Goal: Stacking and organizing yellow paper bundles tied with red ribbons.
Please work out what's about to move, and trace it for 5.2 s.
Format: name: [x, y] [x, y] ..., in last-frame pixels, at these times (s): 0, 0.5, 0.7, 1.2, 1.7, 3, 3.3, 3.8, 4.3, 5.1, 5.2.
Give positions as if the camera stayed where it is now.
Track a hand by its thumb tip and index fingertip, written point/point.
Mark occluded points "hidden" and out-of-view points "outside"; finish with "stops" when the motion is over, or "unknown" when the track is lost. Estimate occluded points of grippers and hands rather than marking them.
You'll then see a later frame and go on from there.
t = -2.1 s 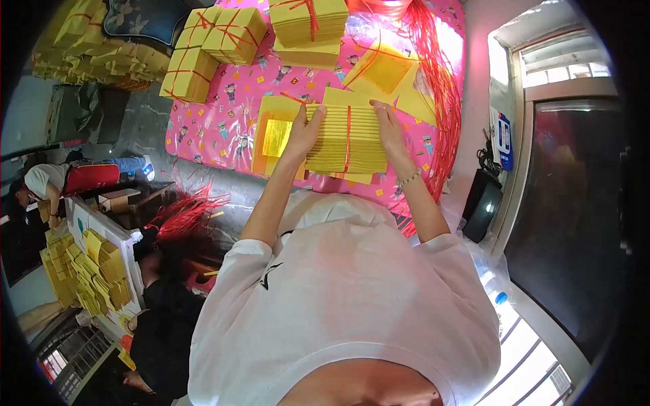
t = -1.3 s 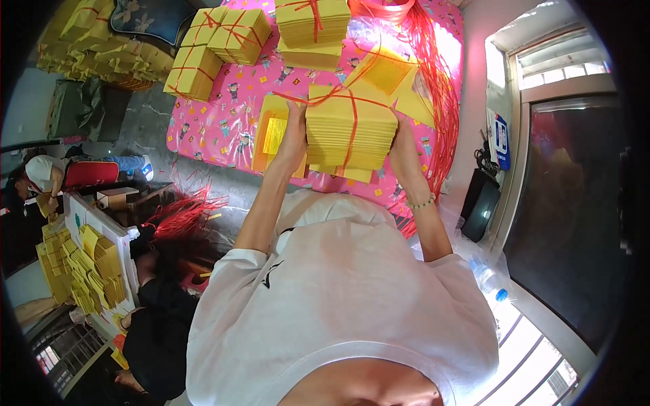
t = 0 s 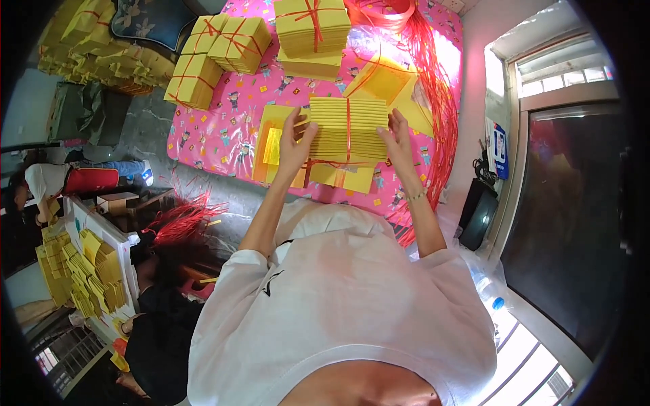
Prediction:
yellow paper bundle tied with red ribbon: [348, 131] [347, 130] [346, 131] [347, 129] [346, 130] [334, 116] [262, 109] [218, 90] stops
left hand: [317, 127]/[303, 108] [326, 108]/[313, 91] [324, 109]/[313, 91] [320, 106]/[313, 94] [318, 107]/[311, 95] [317, 144]/[293, 96] [248, 131]/[259, 112] [211, 104]/[222, 99] [202, 100]/[214, 96] [276, 159]/[254, 151] [275, 159]/[252, 152]
right hand: [379, 129]/[391, 109] [380, 111]/[384, 98] [378, 113]/[383, 99] [387, 104]/[379, 97] [391, 109]/[382, 100] [381, 111]/[378, 103] [329, 92]/[325, 81] [383, 160]/[380, 152] [379, 181]/[379, 171] [335, 183]/[334, 166] [331, 184]/[329, 165]

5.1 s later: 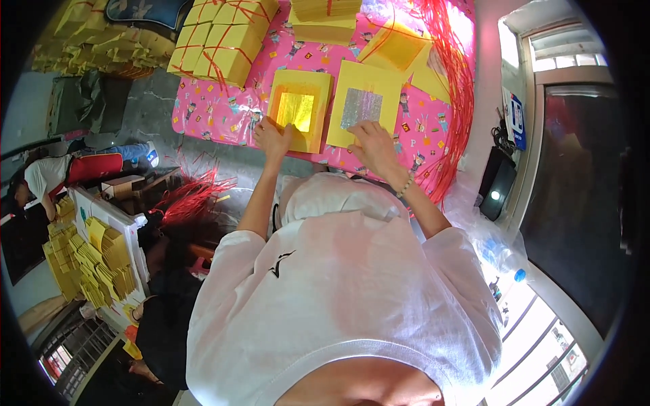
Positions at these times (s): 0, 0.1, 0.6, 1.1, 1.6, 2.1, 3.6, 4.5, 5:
stack of yellow gold-foil paper: [298, 111] [299, 111] [301, 110] [289, 98] [363, 113] [368, 116] [373, 148] stops
left hand: [289, 127]/[265, 119] [288, 126]/[264, 121] [289, 126]/[276, 122] [279, 114]/[272, 96] [350, 124]/[345, 110] [352, 136]/[325, 114] [344, 142]/[339, 141] [349, 153]/[343, 145] [353, 155]/[344, 141]
right hand: [353, 148]/[352, 130] [349, 150]/[347, 130] [346, 150]/[347, 129] [346, 130]/[352, 111] [383, 124]/[380, 114] [388, 131]/[399, 115] [381, 143]/[386, 141] [385, 156]/[392, 146] [384, 155]/[387, 145]

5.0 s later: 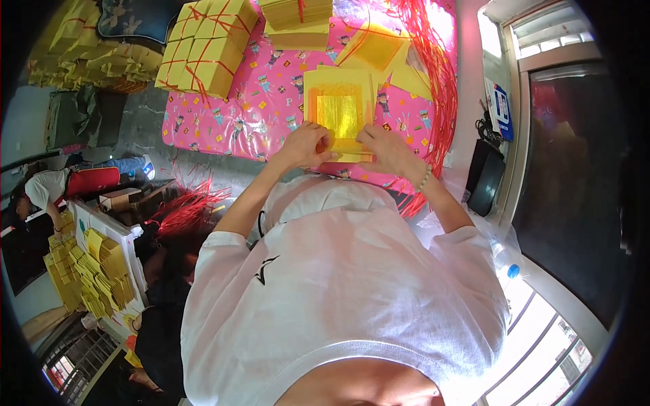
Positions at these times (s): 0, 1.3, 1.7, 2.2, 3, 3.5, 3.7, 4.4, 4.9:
folded yellow paper sheets: [338, 114] [353, 92] [352, 100] [353, 91] [360, 96] stops
left hand: [332, 158]/[323, 145] [335, 103]/[318, 82] [340, 91]/[343, 78] [343, 77]/[346, 70] [346, 90]/[346, 69] [347, 85]/[348, 69] [348, 83]/[349, 72] [347, 83]/[350, 77] [342, 88]/[340, 77]
right hand: [364, 156]/[366, 146] [349, 123]/[348, 97] [356, 115]/[359, 93] [370, 87]/[362, 80] [379, 88]/[376, 73] [379, 87]/[376, 71] [378, 82]/[371, 73] [381, 81]/[373, 72] [386, 75]/[378, 71]

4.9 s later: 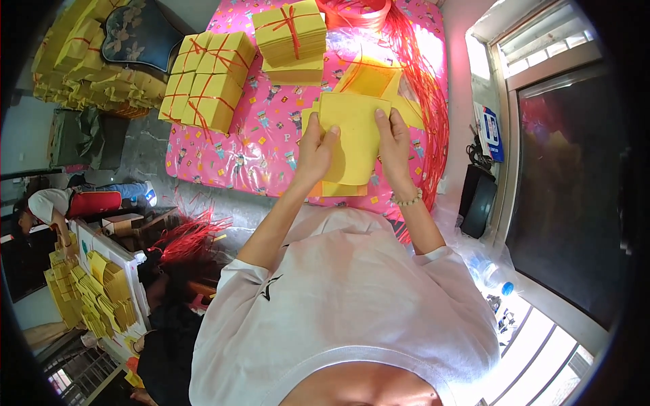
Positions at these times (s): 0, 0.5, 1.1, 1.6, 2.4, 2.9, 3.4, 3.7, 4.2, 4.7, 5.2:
folded yellow paper sheets: [351, 137] [344, 146] [335, 148] [329, 145] [304, 144] [247, 166] stops
left hand: [337, 127]/[334, 116] [331, 131]/[333, 115] [323, 133]/[325, 120] [317, 131]/[320, 121] [294, 136]/[290, 123] [237, 167]/[238, 161] [239, 168]/[235, 167] [269, 166]/[263, 157] [315, 195]/[317, 178] [315, 193]/[316, 177] [328, 181]/[332, 167]
right hand: [378, 112]/[370, 109] [375, 113]/[369, 120] [357, 134]/[353, 141] [349, 145]/[347, 153] [344, 161]/[344, 165] [358, 194]/[358, 173] [357, 195]/[357, 182] [358, 190]/[358, 186] [357, 183]/[358, 181] [356, 181]/[358, 179] [357, 175]/[357, 169]

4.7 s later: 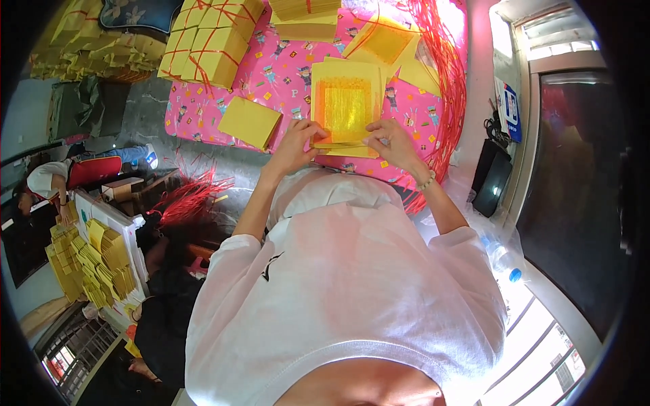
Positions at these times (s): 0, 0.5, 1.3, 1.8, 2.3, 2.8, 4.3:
folded yellow paper sheets: [346, 106] [345, 102] [362, 95] stops
left hand: [322, 152]/[324, 135] [337, 140]/[342, 125] [346, 110]/[341, 97] [353, 109]/[337, 84] [352, 85]/[353, 78] [351, 83]/[357, 76] [348, 87]/[348, 75]
right hand: [367, 142]/[369, 140] [368, 136]/[369, 129] [358, 117]/[360, 92] [364, 111]/[369, 92] [373, 88]/[368, 80] [376, 87]/[372, 77] [389, 77]/[380, 72]

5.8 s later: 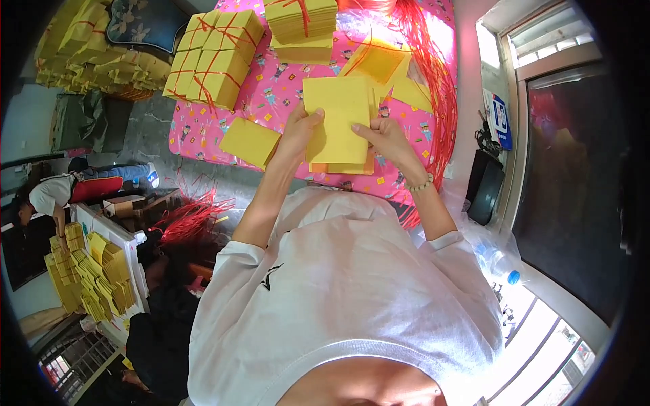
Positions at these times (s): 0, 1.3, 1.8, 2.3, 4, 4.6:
folded yellow paper sheets: [336, 121] [318, 153] [269, 145] [252, 144] stops
left hand: [324, 108]/[327, 97] [307, 145]/[306, 128] [259, 147]/[259, 138] [243, 147]/[241, 142] [312, 161]/[308, 148] [324, 172]/[324, 159]
right hand: [354, 124]/[353, 134] [342, 121]/[340, 131] [339, 137]/[336, 135] [374, 149]/[372, 142] [362, 171]/[366, 165] [359, 163]/[364, 160]

